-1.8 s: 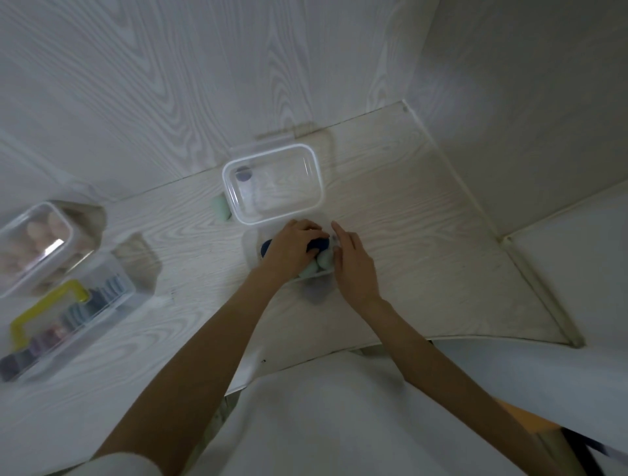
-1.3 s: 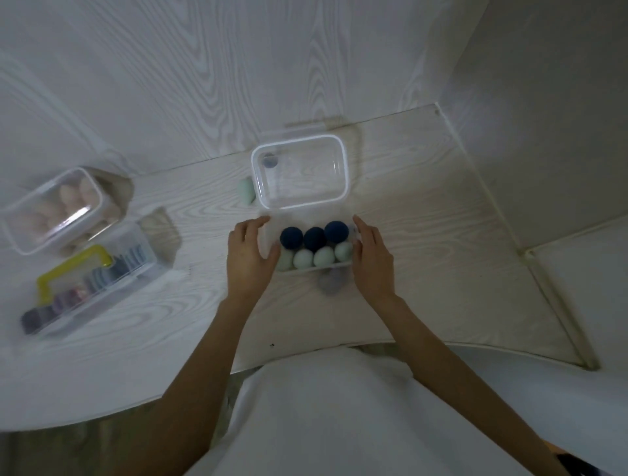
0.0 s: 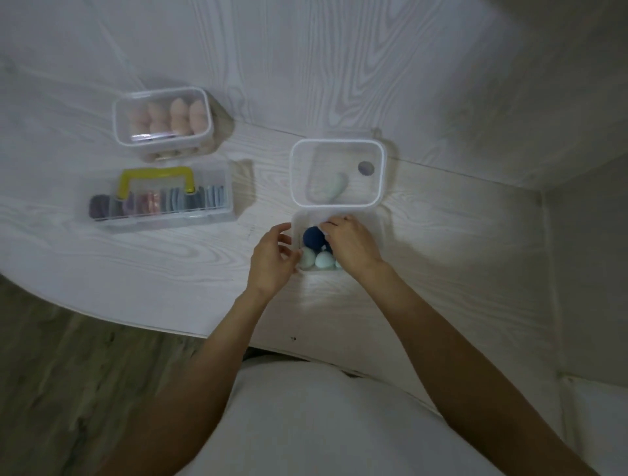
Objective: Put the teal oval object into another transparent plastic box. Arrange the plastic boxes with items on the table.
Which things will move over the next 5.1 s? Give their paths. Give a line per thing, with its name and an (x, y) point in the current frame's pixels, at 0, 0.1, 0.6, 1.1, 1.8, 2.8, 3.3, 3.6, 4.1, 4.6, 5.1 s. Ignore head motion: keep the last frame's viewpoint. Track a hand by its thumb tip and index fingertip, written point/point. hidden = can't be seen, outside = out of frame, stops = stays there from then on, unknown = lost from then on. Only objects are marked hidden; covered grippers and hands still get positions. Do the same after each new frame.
clear lidded box of blue and teal sponges: (338, 239) (336, 239) (303, 231) (295, 229) (292, 234) (296, 225) (299, 240) (307, 251) (306, 251) (307, 259) (298, 205)
teal oval makeup sponge: (335, 185) (335, 185) (343, 184) (353, 181) (297, 218) (315, 216) stops
lavender makeup sponge: (378, 309) (378, 309) (378, 309) (285, 219) (283, 222) (296, 229) stops
left hand: (299, 250)/(289, 225) (299, 250)/(288, 225) (265, 245)/(255, 223) (268, 245)/(268, 214) (295, 247)/(282, 212) (235, 164)/(258, 170) (296, 270)/(272, 214) (295, 285)/(286, 220) (284, 292)/(281, 233) (270, 285)/(261, 248) (176, 224)/(155, 172)
right hand: (332, 239)/(328, 231) (329, 234)/(327, 232) (323, 203)/(323, 200) (351, 191)/(358, 176) (307, 220)/(303, 217) (348, 156)/(327, 158) (309, 271)/(315, 232) (313, 290)/(320, 229) (314, 285)/(315, 229) (308, 300)/(322, 245) (228, 221)/(239, 168)

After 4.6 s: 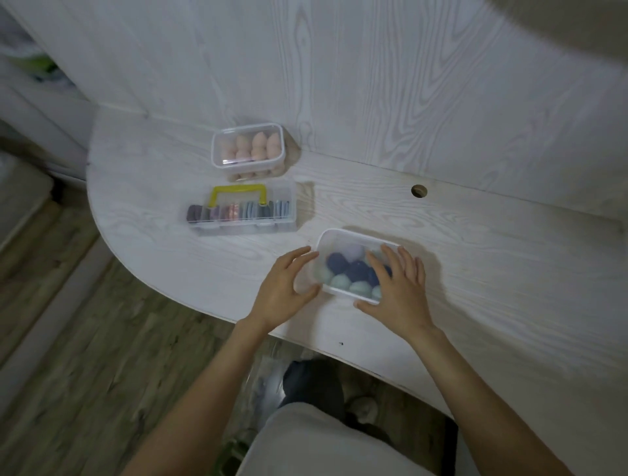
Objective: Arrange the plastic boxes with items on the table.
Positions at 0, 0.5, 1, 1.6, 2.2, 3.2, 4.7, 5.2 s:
clear lidded box of blue and teal sponges: (357, 266) (351, 217) (351, 217) (351, 217) (351, 217) (351, 220) (482, 257) (564, 264)
clear case with yellow handle: (239, 207) (241, 203) (250, 194) (504, 269) outside outside stops
clear box of pink sponges: (249, 149) (249, 149) (249, 149) (249, 149) (249, 149) (249, 149) (385, 213) (493, 236)
left hand: (323, 282)/(316, 250) (248, 228)/(238, 185) (227, 219)/(242, 161) (470, 258)/(493, 245) (618, 308)/(617, 267) (326, 205)/(327, 195) (405, 245)/(387, 186) (518, 255)/(486, 204)
right hand: (356, 305)/(371, 254) (290, 227)/(303, 183) (272, 226)/(266, 164) (489, 313)/(540, 289) (592, 304)/outside (375, 248)/(383, 221) (446, 272)/(489, 247) (542, 299)/(564, 276)

